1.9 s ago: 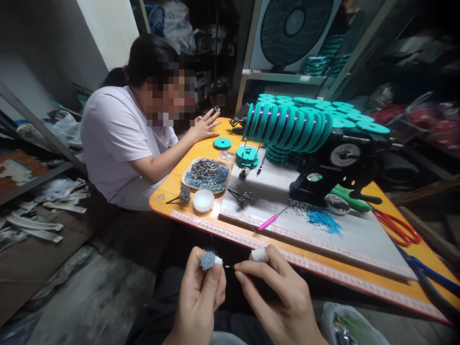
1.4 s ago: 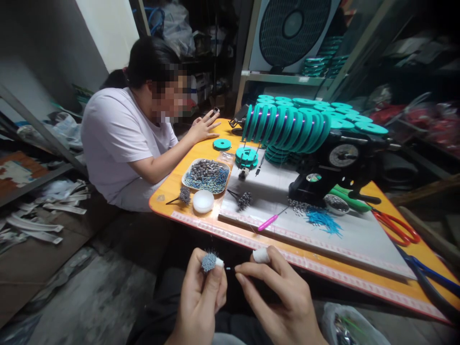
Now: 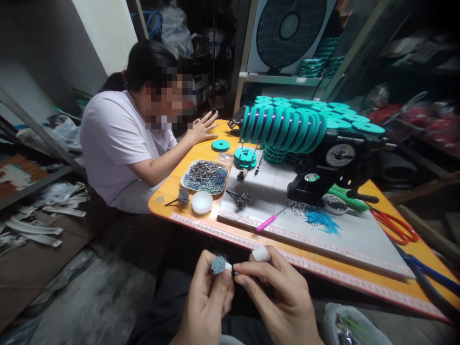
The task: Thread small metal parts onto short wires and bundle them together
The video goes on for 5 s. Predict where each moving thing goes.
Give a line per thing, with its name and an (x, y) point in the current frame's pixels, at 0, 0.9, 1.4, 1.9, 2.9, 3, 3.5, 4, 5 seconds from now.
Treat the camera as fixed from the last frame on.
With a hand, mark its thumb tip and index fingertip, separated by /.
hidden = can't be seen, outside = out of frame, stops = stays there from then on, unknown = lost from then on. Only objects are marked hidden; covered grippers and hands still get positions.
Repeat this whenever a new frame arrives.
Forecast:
light blue bundle of parts on wires: (218, 265) (121, 169) hidden hidden (194, 241) (194, 241) (191, 252) (197, 279) (194, 254)
left hand: (228, 265)/(220, 283) (147, 175)/(146, 195) (216, 181)/(212, 184) (213, 180)/(209, 178) (240, 251)/(231, 255) (241, 252)/(231, 256) (238, 254)/(226, 256) (228, 257)/(220, 254) (238, 255)/(237, 265)

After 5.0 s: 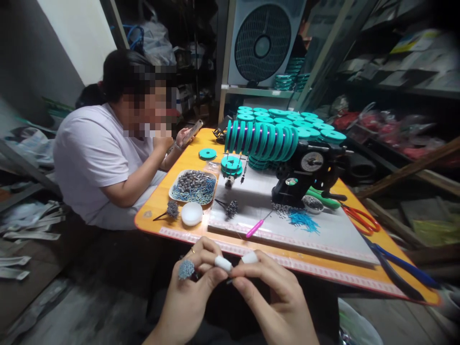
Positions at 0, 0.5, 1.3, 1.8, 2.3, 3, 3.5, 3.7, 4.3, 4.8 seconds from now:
light blue bundle of parts on wires: (185, 270) (187, 270) hidden hidden (163, 261) (217, 261) (218, 268) (214, 265) (202, 256) (206, 262)
right hand: (235, 273)/(231, 278) (236, 273)/(230, 277) (233, 231)/(237, 232) (248, 210)/(228, 192) (221, 289)/(217, 287) (226, 258)/(221, 260) (227, 264)/(222, 266) (229, 264)/(226, 268) (234, 271)/(227, 266) (233, 274)/(228, 268)

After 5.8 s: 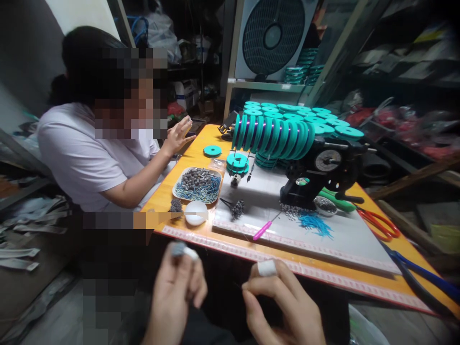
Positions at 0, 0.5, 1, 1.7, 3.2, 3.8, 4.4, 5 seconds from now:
light blue bundle of parts on wires: (178, 249) (218, 276) (216, 271) (210, 262) (200, 277) (206, 273) (224, 283) (202, 265)
left hand: (189, 249)/(190, 267) (230, 281)/(228, 293) (225, 277)/(223, 283) (223, 267)/(219, 275) (217, 278)/(205, 296) (220, 276)/(219, 289) (221, 290)/(218, 279) (215, 272)/(212, 279)
right hand: (251, 288)/(249, 296) (233, 278)/(224, 274) (236, 278)/(231, 283) (240, 283)/(232, 286) (237, 295)/(235, 309) (245, 290)/(242, 301) (236, 282)/(232, 293) (234, 284)/(225, 284)

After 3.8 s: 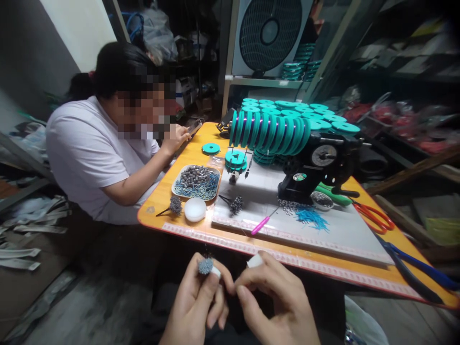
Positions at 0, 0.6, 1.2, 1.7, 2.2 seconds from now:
light blue bundle of parts on wires: (206, 266) (223, 276) (202, 259) (207, 262) (194, 262)
left hand: (219, 269)/(219, 281) (220, 283)/(218, 273) (214, 264)/(211, 273) (218, 268)/(216, 272) (211, 263)/(208, 278)
right hand: (243, 281)/(240, 292) (235, 274)/(230, 284) (233, 276)/(223, 276) (235, 278)/(227, 277) (231, 284)/(225, 292)

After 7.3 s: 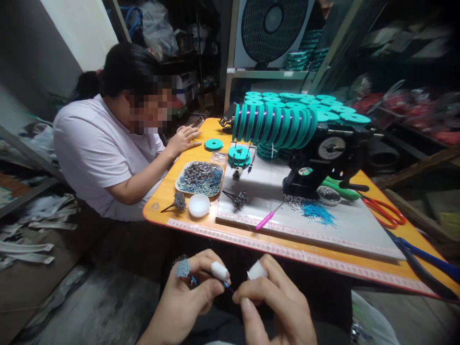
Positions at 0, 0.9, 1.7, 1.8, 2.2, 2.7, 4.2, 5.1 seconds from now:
light blue bundle of parts on wires: (183, 269) (195, 287) (182, 279) (175, 280) (175, 286) (216, 257) (217, 260) (190, 251)
small blue metal part: (227, 286) hidden (230, 285) (228, 286) (215, 240) hidden hidden hidden
left hand: (221, 281)/(224, 285) (223, 275)/(220, 283) (230, 282)/(220, 288) (223, 282)/(219, 293) (220, 281)/(215, 290) (225, 266)/(235, 268) (224, 264)/(220, 269) (197, 251)/(202, 255)
right hand: (247, 293)/(238, 303) (243, 282)/(229, 262) unknown

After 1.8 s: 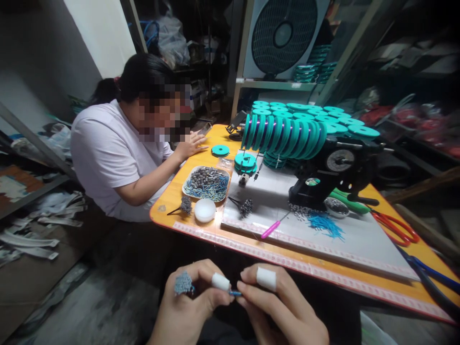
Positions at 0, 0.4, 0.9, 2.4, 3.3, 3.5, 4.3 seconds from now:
light blue bundle of parts on wires: (183, 284) (182, 289) (222, 263) (224, 266) (196, 255) (189, 248) (237, 212)
small blue metal part: (235, 293) (223, 245) hidden hidden hidden hidden hidden
left hand: (231, 289)/(225, 300) (227, 288)/(220, 296) (232, 273)/(240, 276) (231, 270)/(226, 276) (203, 255)/(208, 260) (196, 251)/(198, 263) (236, 210)/(245, 211)
right hand: (251, 292)/(242, 290) (257, 294)/(236, 262) (249, 274)/(241, 278) (245, 280)/(240, 277) (265, 284)/(264, 292) (255, 286)/(254, 290) (287, 283)/(290, 285)

